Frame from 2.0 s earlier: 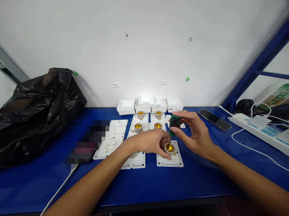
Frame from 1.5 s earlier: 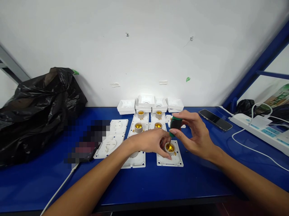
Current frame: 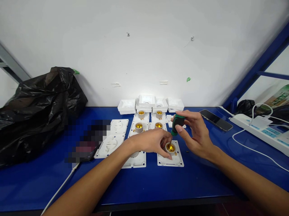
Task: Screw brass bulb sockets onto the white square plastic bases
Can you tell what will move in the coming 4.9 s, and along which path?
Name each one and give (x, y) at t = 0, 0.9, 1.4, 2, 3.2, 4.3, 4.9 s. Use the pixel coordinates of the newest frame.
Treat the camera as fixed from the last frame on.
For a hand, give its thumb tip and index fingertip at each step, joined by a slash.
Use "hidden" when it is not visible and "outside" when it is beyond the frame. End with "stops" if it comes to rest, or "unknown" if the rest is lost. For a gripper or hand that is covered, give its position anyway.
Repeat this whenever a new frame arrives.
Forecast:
green and black screwdriver: (177, 125) (178, 125) (184, 126) (195, 124) (181, 127) (194, 114) (194, 114)
small dark screw: (187, 152) (187, 152) (187, 152) (187, 152) (187, 152) (175, 137) (175, 137)
left hand: (176, 163)/(163, 149) (176, 163)/(164, 149) (174, 163)/(165, 148) (174, 163)/(165, 148) (174, 162)/(165, 148) (178, 144)/(177, 142) (178, 144)/(176, 143)
right hand: (176, 129)/(177, 114) (177, 128)/(178, 114) (180, 126)/(186, 114) (195, 118)/(199, 107) (174, 127)/(171, 119) (202, 104)/(204, 98) (202, 105)/(204, 98)

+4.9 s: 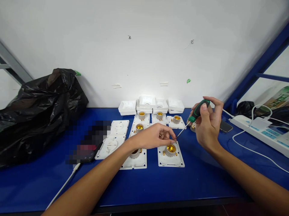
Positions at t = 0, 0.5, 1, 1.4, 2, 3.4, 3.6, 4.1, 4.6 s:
green and black screwdriver: (195, 115) (193, 116) (192, 117) (192, 118) (192, 119) (181, 127) (180, 127) (183, 126) (185, 126)
small dark screw: (176, 138) (175, 139) (174, 140) (174, 141) (174, 144) hidden hidden hidden hidden
left hand: (179, 145)/(177, 144) (178, 146)/(175, 145) (178, 147)/(174, 146) (179, 150)/(174, 147) (180, 162)/(176, 145) (177, 163)/(168, 149) (177, 162)/(166, 149) (174, 162)/(166, 148) (174, 162)/(167, 148)
right hand: (202, 106)/(204, 99) (200, 107)/(202, 101) (199, 108)/(200, 102) (198, 111)/(201, 104) (198, 111)/(200, 104) (177, 127)/(178, 114) (175, 130)/(178, 115) (178, 129)/(184, 113) (179, 128)/(188, 113)

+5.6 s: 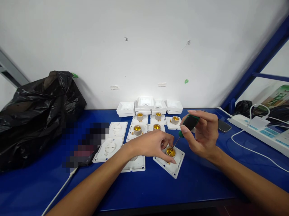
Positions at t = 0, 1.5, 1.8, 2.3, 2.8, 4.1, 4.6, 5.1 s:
green and black screwdriver: (186, 127) (180, 130) (180, 130) (178, 132) (178, 129) (179, 127) (177, 130) (178, 131)
right hand: (180, 128)/(190, 114) (176, 132)/(183, 117) (175, 134)/(181, 117) (173, 136)/(178, 119) (171, 132)/(172, 117) (173, 130)/(176, 114) (173, 135)/(174, 117) (174, 135)/(177, 119)

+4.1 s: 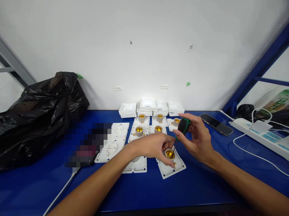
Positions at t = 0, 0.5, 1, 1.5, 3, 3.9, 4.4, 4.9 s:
right hand: (175, 132)/(178, 116) (175, 137)/(177, 119) (176, 137)/(180, 122) (175, 136)/(181, 119) (177, 133)/(183, 116) (184, 131)/(185, 112) (182, 133)/(181, 115) (183, 134)/(182, 116)

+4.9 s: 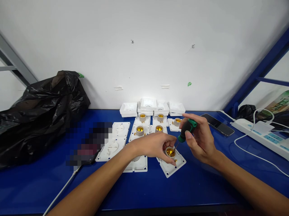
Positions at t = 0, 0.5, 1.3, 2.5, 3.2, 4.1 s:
right hand: (184, 134)/(183, 116) (184, 134)/(183, 117) (183, 134)/(182, 116) (179, 134)/(182, 115) (177, 134)/(181, 118) (181, 136)/(181, 122)

